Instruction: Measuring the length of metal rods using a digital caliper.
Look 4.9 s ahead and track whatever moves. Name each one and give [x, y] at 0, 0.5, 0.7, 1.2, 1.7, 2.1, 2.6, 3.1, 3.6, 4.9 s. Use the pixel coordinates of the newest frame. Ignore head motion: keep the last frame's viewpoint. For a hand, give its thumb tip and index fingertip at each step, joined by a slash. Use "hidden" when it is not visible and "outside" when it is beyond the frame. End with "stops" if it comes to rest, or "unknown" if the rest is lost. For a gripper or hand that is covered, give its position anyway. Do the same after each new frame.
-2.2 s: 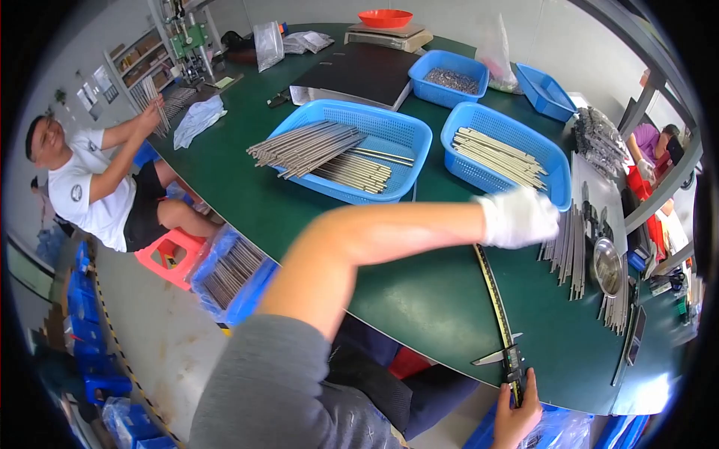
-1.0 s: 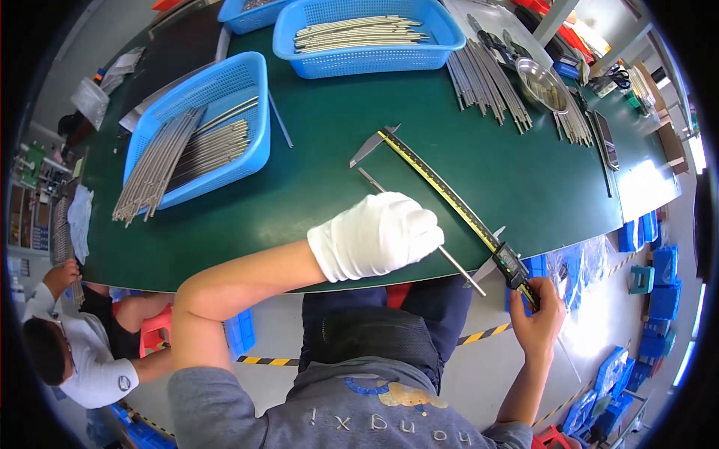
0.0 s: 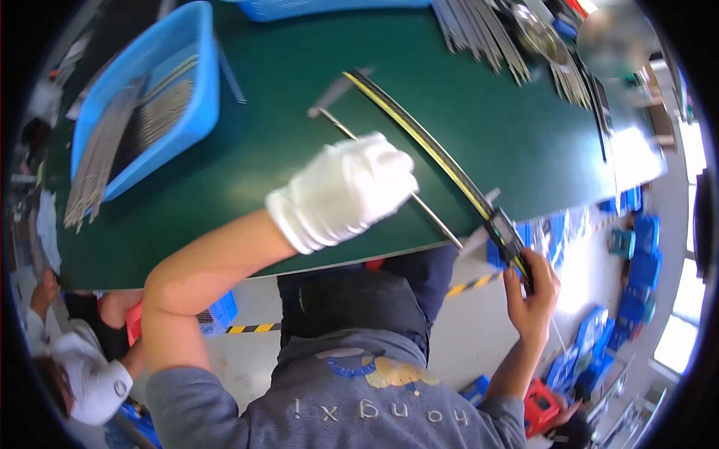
digital caliper: [452, 171] [438, 173] [436, 177] [428, 180] [423, 181] [440, 178] [431, 174] [427, 183] [421, 191] [443, 144]
metal rod: [393, 176] [382, 180] [379, 182] [377, 183] [375, 183] [385, 184] [375, 179] [373, 187] [372, 192] hidden
left hand: [387, 194]/[405, 186] [362, 191]/[393, 187] [365, 188]/[393, 180] [372, 189]/[396, 179] [390, 231]/[412, 219] [420, 238]/[414, 234] [395, 233]/[403, 227] [394, 239]/[404, 233] [392, 248]/[423, 226] outside
right hand: [506, 270]/[522, 250] [493, 270]/[513, 260] [488, 267]/[509, 260] [477, 271]/[501, 256] [469, 269]/[493, 265] [486, 275]/[502, 261] [482, 274]/[502, 264] [474, 282]/[496, 271] [465, 283]/[487, 275] [495, 234]/[514, 198]

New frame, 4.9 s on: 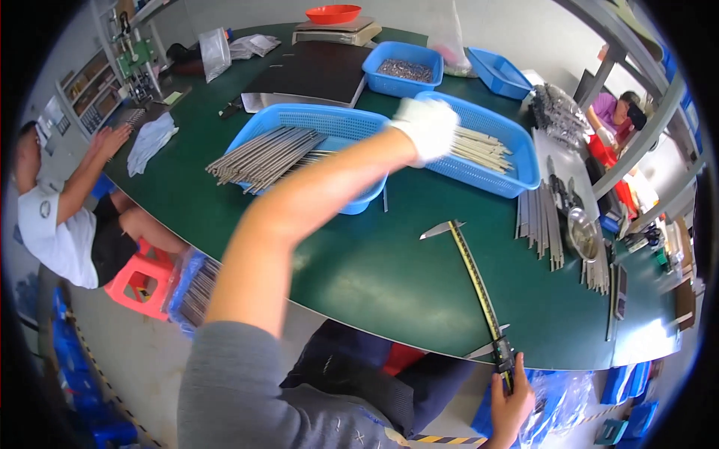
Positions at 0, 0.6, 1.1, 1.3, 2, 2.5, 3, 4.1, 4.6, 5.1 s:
digital caliper: [484, 301] [476, 299] [476, 318] [480, 318] [473, 319] [469, 319] [473, 320] [468, 321] [466, 325] [475, 299]
metal rod: hidden [305, 128] [446, 309] [443, 308] [439, 304] [437, 303] [443, 307] [438, 303] [442, 308] [406, 303]
left hand: [444, 134]/[433, 132] [319, 130]/[311, 127] [439, 332]/[442, 329] [431, 332]/[447, 327] [427, 318]/[444, 317] [422, 313]/[450, 315] [433, 320]/[449, 321] [426, 310]/[446, 313] [430, 331]/[454, 321] [411, 359]/[416, 352]
right hand: [496, 379]/[521, 355] [491, 376]/[520, 350] [484, 399]/[509, 384] [486, 399]/[509, 386] [482, 401]/[500, 390] [474, 401]/[493, 394] [480, 407]/[498, 398] [475, 403]/[492, 399] [466, 403]/[489, 396] [486, 375]/[511, 368]

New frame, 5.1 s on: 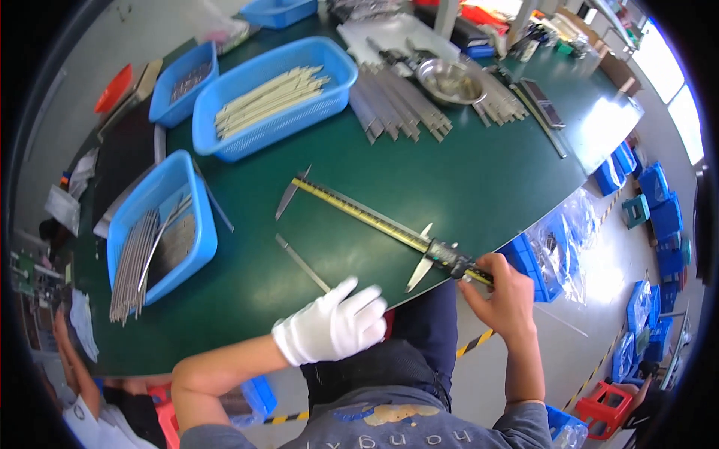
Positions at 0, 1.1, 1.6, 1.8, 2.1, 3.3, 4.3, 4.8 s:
digital caliper: [390, 227] [378, 224] [390, 224] [397, 218] [397, 222] [408, 223] [408, 230] [407, 237]
right hand: [460, 285]/[480, 260] [419, 270]/[436, 226] [394, 249]/[412, 218] [393, 236]/[411, 219] [398, 246]/[416, 223] [479, 294]/[492, 273] [481, 300]/[491, 281] [479, 306]/[487, 289]

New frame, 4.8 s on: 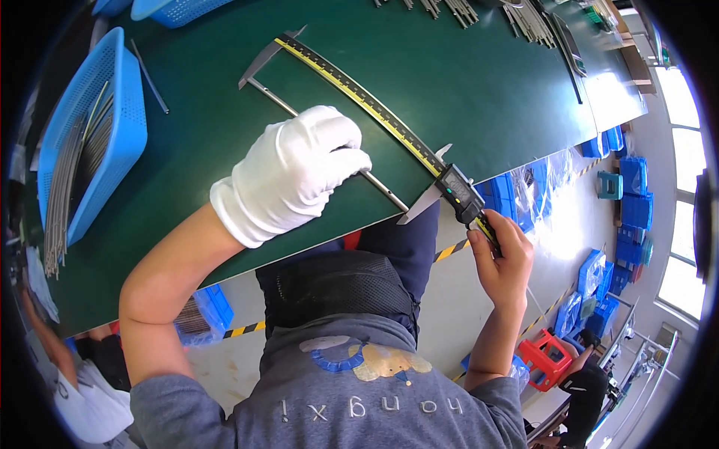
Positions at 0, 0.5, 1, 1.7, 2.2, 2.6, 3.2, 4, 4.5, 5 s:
digital caliper: [395, 129] [384, 137] [378, 139] [377, 116] [393, 96] [388, 102] [388, 104] [390, 112] stops
metal rod: [330, 141] [319, 146] [319, 147] outside hidden hidden hidden hidden hidden hidden
metal rod: hidden hidden hidden hidden hidden hidden [112, 106] [330, 135] stops
left hand: [333, 171]/[358, 165] [333, 178]/[358, 163] [334, 183]/[358, 167] outside outside outside [107, 103]/[112, 98] [359, 186]/[374, 174] [361, 183]/[378, 167] [356, 176]/[371, 168]
right hand: [471, 229]/[483, 212] [454, 234]/[473, 217] [440, 236]/[464, 217] [453, 202]/[474, 198] [471, 192]/[487, 188] [465, 195]/[482, 190] [467, 195]/[484, 191] [468, 202]/[486, 194] [467, 204]/[487, 195] [466, 208]/[486, 198]

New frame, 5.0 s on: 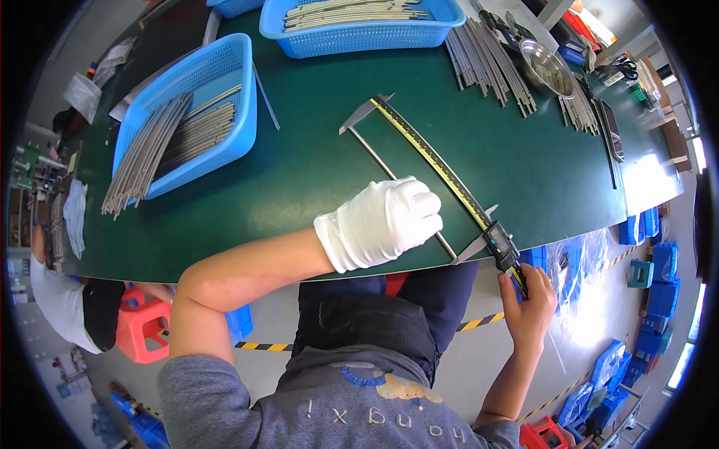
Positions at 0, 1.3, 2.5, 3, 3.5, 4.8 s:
digital caliper: [455, 185] [456, 182] [447, 196] [442, 200] [445, 196] [448, 169]
metal rod: [404, 190] [403, 189] [396, 197] [394, 199] [367, 220] hidden
left hand: [417, 230]/[431, 225] [417, 229]/[430, 224] [405, 224]/[421, 219] [400, 225]/[422, 216] [382, 280]/[396, 264] [176, 114]/[177, 115]
right hand: [501, 275]/[519, 269] [505, 277]/[518, 267] [490, 286]/[510, 284] [478, 292]/[503, 280] [489, 274]/[516, 263] [501, 253]/[525, 219]

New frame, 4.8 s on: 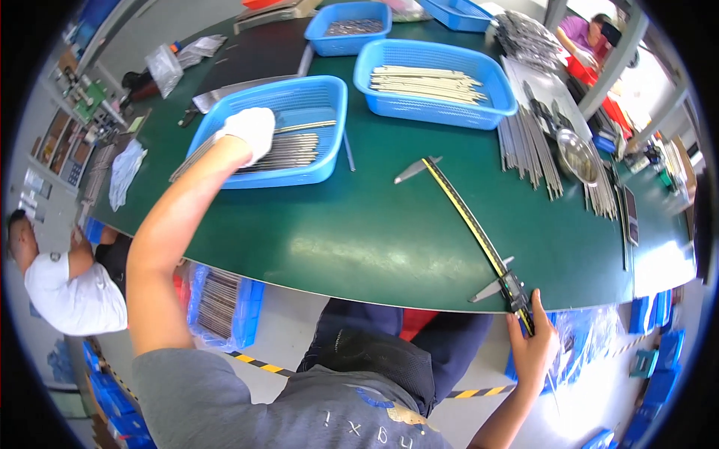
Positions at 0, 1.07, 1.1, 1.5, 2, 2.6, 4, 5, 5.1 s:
digital caliper: [481, 238] [485, 257] [485, 258] [483, 260] [479, 261] [476, 266] [484, 265] [473, 266] [473, 265]
metal rod: hidden [443, 256] [443, 257] [439, 255] [437, 254] [425, 262] [438, 259] [434, 256] [433, 256]
left hand: [263, 127]/[262, 128] [443, 286]/[457, 283] [442, 287]/[457, 283] [438, 281]/[454, 279] [428, 272]/[454, 277] [421, 263]/[443, 270] [435, 287]/[446, 285] [423, 273]/[443, 276] [425, 273]/[443, 275]
right hand: [512, 317]/[538, 290] [509, 346]/[533, 325] [509, 345]/[533, 325] [506, 348]/[529, 328] [504, 350]/[521, 336] [506, 353]/[518, 341] [507, 357]/[522, 345] [493, 355]/[513, 353] [492, 354]/[513, 355]

